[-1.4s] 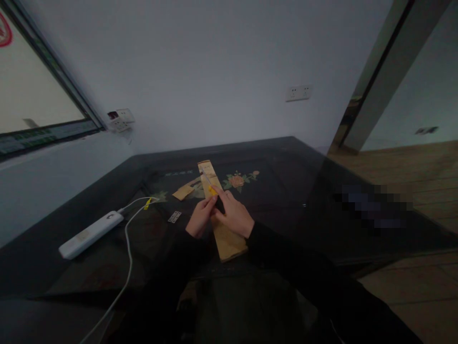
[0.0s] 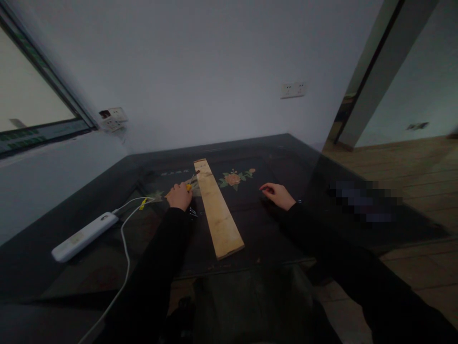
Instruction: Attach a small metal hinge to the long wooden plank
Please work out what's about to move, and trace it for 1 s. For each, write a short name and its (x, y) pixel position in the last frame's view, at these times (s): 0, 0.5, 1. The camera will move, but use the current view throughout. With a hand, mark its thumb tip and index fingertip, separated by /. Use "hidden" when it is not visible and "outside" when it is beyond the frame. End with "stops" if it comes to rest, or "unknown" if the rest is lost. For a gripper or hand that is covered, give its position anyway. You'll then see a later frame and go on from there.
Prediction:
left hand: (191, 189)/(186, 188) (230, 209)/(231, 200) (222, 203)/(224, 194)

